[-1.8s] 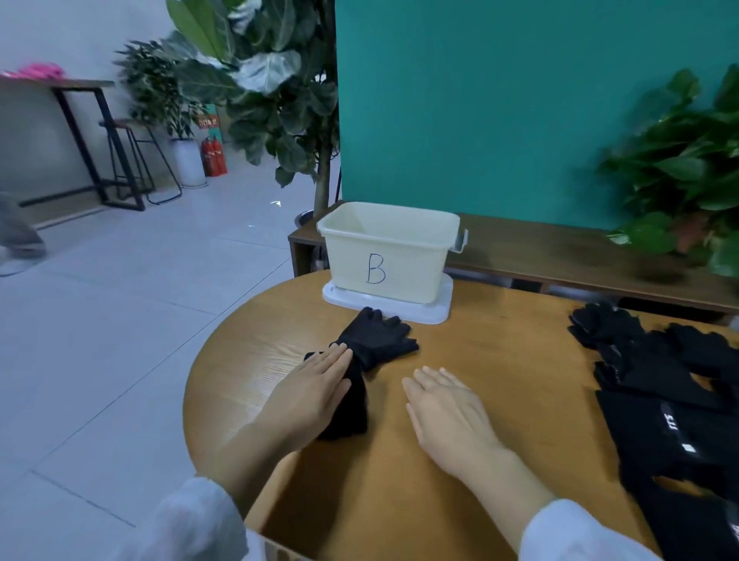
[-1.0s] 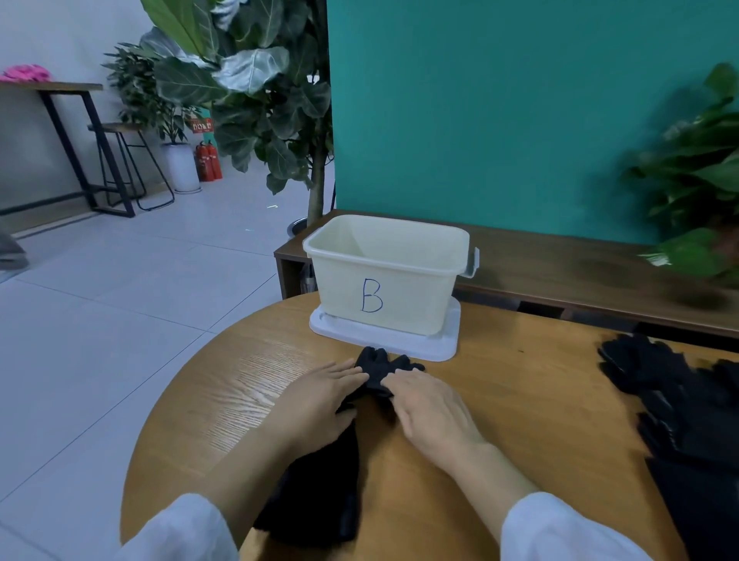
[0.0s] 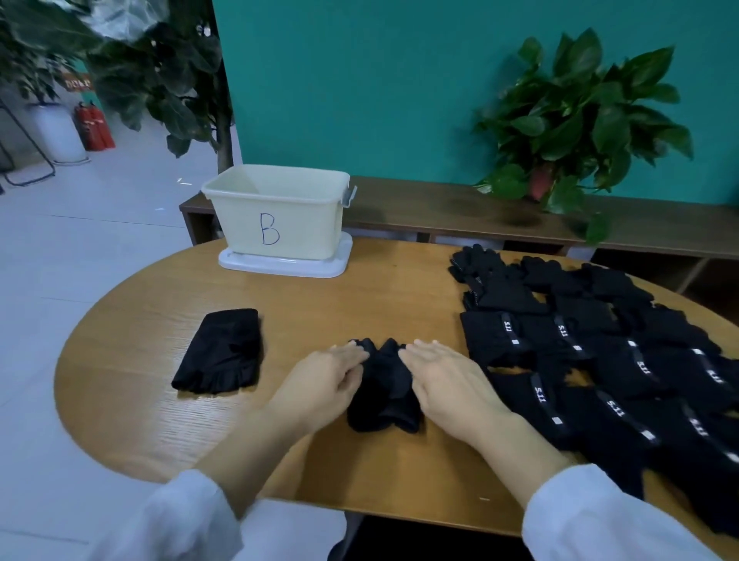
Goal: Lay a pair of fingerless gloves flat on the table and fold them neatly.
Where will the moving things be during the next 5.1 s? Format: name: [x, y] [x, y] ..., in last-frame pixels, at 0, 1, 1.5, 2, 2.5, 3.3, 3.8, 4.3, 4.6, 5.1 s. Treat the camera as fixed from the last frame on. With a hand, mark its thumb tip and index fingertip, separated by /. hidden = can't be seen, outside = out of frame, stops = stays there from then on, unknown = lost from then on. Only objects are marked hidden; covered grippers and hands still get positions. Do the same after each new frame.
black fingerless glove: [385, 391] [382, 371] stops
black fingerless glove: [221, 352] [221, 352] [221, 352] [222, 351] [204, 338] [368, 276] [392, 302] [385, 371] [383, 372] [379, 366]
left hand: [356, 363]/[368, 352] [322, 359]/[311, 313] [197, 312]/[195, 299] [212, 322]/[210, 311] [204, 308]/[208, 291] [342, 263]/[356, 257] [369, 297]/[380, 291] [356, 421]/[374, 398] [349, 414]/[364, 395] [348, 402]/[362, 393]
right hand: [413, 363]/[397, 339] [373, 343]/[378, 315] [268, 322]/[279, 318] [239, 319]/[255, 302] [241, 308]/[231, 300] [392, 261]/[386, 259] [413, 299]/[406, 297] [423, 432]/[405, 398] [426, 426]/[402, 388] [420, 417]/[396, 382]

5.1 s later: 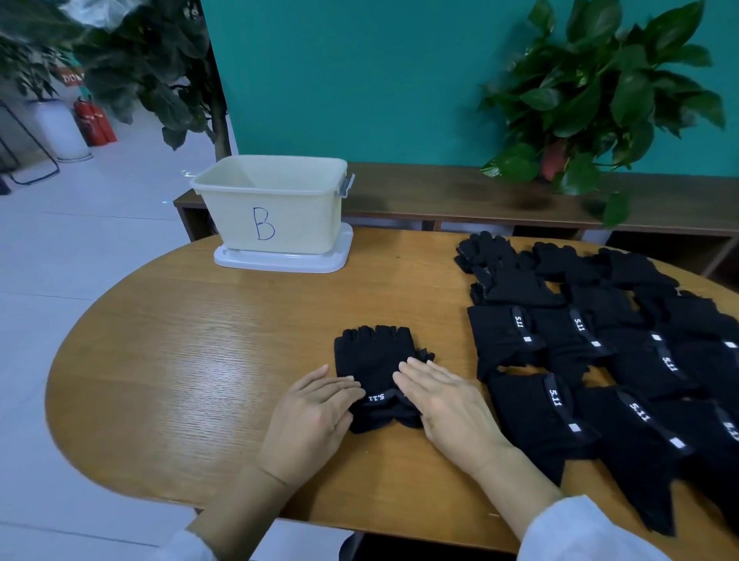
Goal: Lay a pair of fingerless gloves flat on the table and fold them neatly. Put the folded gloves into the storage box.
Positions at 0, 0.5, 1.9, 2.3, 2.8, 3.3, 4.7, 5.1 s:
black fingerless glove: [383, 419] [383, 419] [383, 419] [381, 454] [392, 383] [395, 379] hidden hidden
black fingerless glove: [376, 369] [376, 369] [387, 393] [388, 403] [396, 364] [397, 362] [469, 422] [481, 442]
left hand: [348, 409]/[363, 397] [365, 350]/[377, 313] [357, 446]/[370, 423] [356, 470]/[380, 401] [362, 355]/[364, 344] [357, 353]/[365, 344] [477, 421]/[472, 372] [510, 445]/[498, 385]
right hand: [426, 420]/[399, 384] [394, 348]/[387, 312] [414, 460]/[389, 392] [429, 430]/[405, 396] [424, 360]/[430, 376] [430, 368]/[432, 367] [488, 448]/[498, 425] [530, 420]/[528, 425]

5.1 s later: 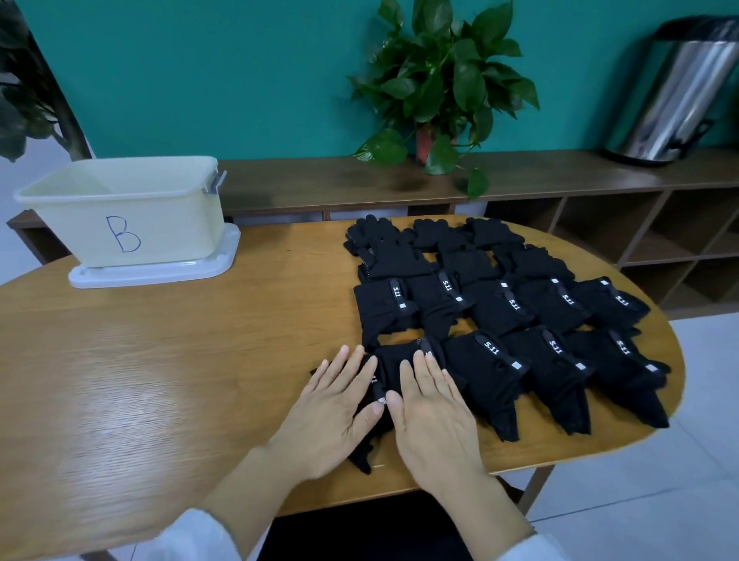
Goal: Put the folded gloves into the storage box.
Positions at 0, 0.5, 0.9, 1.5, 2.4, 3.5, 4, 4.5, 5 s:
white storage box marked B: [127, 212] [127, 212] [127, 212] [127, 212] [126, 194] [246, 270] [250, 268] [247, 275] [247, 275]
left hand: [383, 401]/[375, 351] [366, 384]/[356, 327] [247, 321]/[233, 271] [88, 206]/[37, 155] [79, 192]/[51, 166] [227, 293]/[156, 256] [219, 276]/[145, 249] [248, 313]/[224, 278] [348, 376]/[354, 344]
right hand: [400, 375]/[409, 381] [392, 362]/[408, 325] [301, 304]/[317, 258] [157, 211]/[189, 167] [142, 201]/[202, 157] [301, 286]/[309, 223] [302, 276]/[320, 234] [360, 312]/[369, 264] [363, 386]/[368, 373]

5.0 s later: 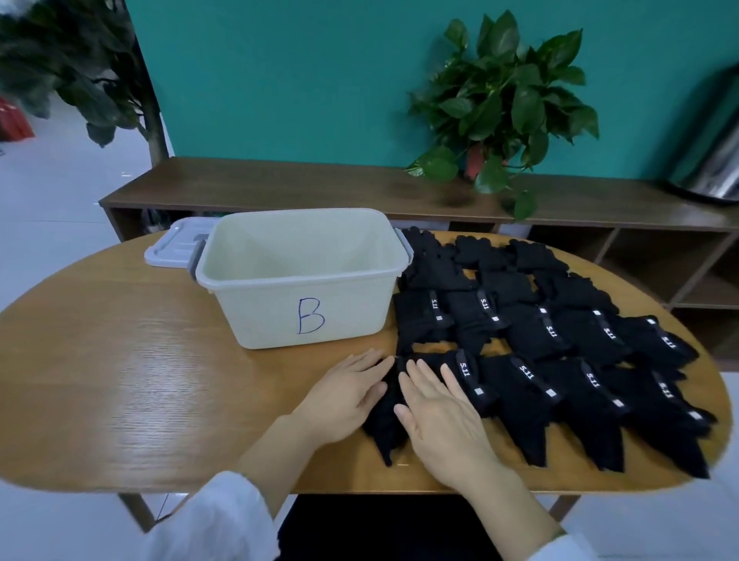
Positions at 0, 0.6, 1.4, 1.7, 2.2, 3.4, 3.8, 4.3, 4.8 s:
black fingerless glove: [388, 407] [360, 401] [328, 402] [339, 407] [366, 418] [359, 216] [345, 266] [342, 318] [339, 326]
white storage box marked B: [304, 275] [304, 275] [304, 275] [304, 275] [304, 275] [301, 266] [302, 255] stops
left hand: [382, 378]/[391, 348] [329, 419]/[330, 401] [320, 395]/[315, 378] [320, 395]/[321, 383] [322, 395]/[324, 383] [278, 258]/[224, 204] [279, 286]/[202, 222] [285, 312]/[196, 239] [285, 311]/[196, 235]
right hand: [398, 388]/[401, 377] [385, 385]/[342, 360] [322, 401]/[311, 352] [330, 400]/[311, 370] [333, 399]/[323, 387] [329, 200]/[317, 199] [317, 256]/[308, 257] [323, 309]/[323, 307] [329, 314]/[304, 303]

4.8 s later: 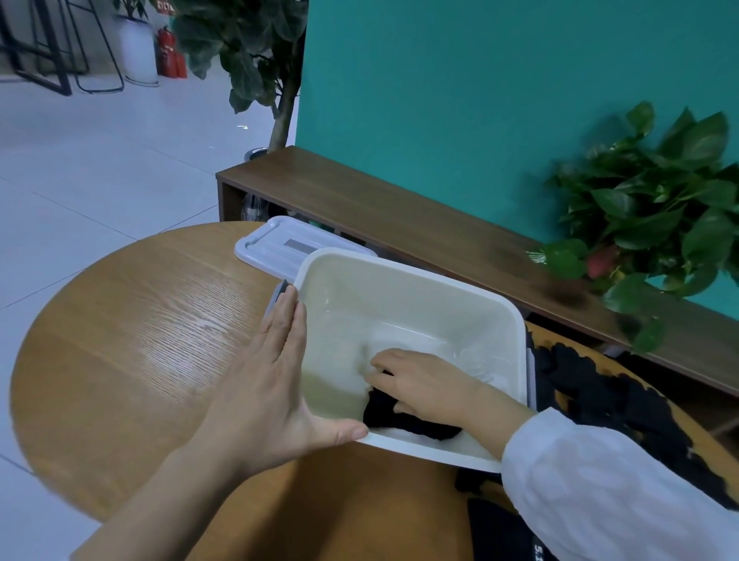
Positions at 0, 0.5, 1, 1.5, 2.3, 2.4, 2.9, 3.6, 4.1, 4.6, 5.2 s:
black fingerless glove: [402, 416] [397, 407] [404, 402] [427, 407] stops
white storage box marked B: [406, 356] [406, 354] [400, 350] [400, 350] [413, 356] [414, 357] [417, 355] [421, 356] [413, 355] [426, 363] [424, 355]
folded pair of black gloves: [503, 534] [503, 534] [503, 534] [503, 534] outside outside [418, 556] outside [557, 524] [450, 373] [428, 373]
left hand: [370, 434]/[303, 290] [370, 431]/[304, 288] [372, 430]/[302, 285] [377, 429]/[315, 290] [383, 442]/[324, 290] [386, 438]/[324, 291] [385, 435]/[328, 290] [388, 431]/[331, 285] [387, 433]/[331, 282] [382, 424]/[325, 275] [392, 409]/[327, 272]
right hand: [396, 398]/[374, 373] [425, 408]/[408, 387] [418, 406]/[403, 373] [499, 545]/[526, 475] outside/[406, 518] outside/[423, 512] [421, 560]/[407, 495] outside/[409, 539] [506, 449]/[489, 429] [435, 344]/[418, 336] [421, 354]/[402, 333]

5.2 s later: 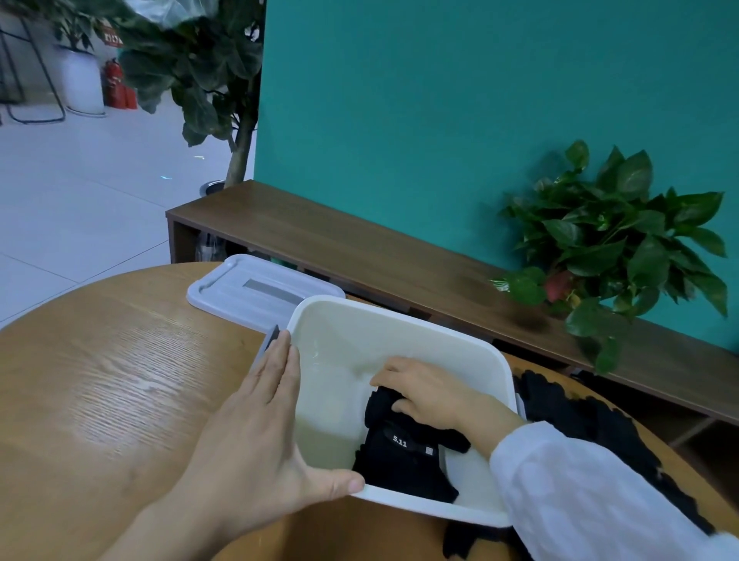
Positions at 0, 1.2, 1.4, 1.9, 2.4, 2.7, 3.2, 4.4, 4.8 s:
white storage box marked B: [400, 407] [403, 422] [395, 428] [387, 417] [391, 417] [392, 420] [395, 423] [399, 415] [400, 416]
folded pair of black gloves: [486, 529] [486, 529] [486, 529] [477, 505] [469, 524] outside outside outside outside
left hand: [370, 487]/[290, 327] [378, 499]/[300, 330] [388, 486]/[296, 335] [391, 449]/[285, 339] [389, 462]/[290, 339] [390, 470]/[290, 343] [393, 485]/[289, 347] [388, 480]/[292, 340] [391, 481]/[290, 337]
right hand: [395, 400]/[374, 378] [411, 407]/[416, 407] [510, 422]/[499, 387] [475, 501]/[484, 463] [458, 529]/[457, 492] outside/[446, 536] outside/[433, 540] outside outside

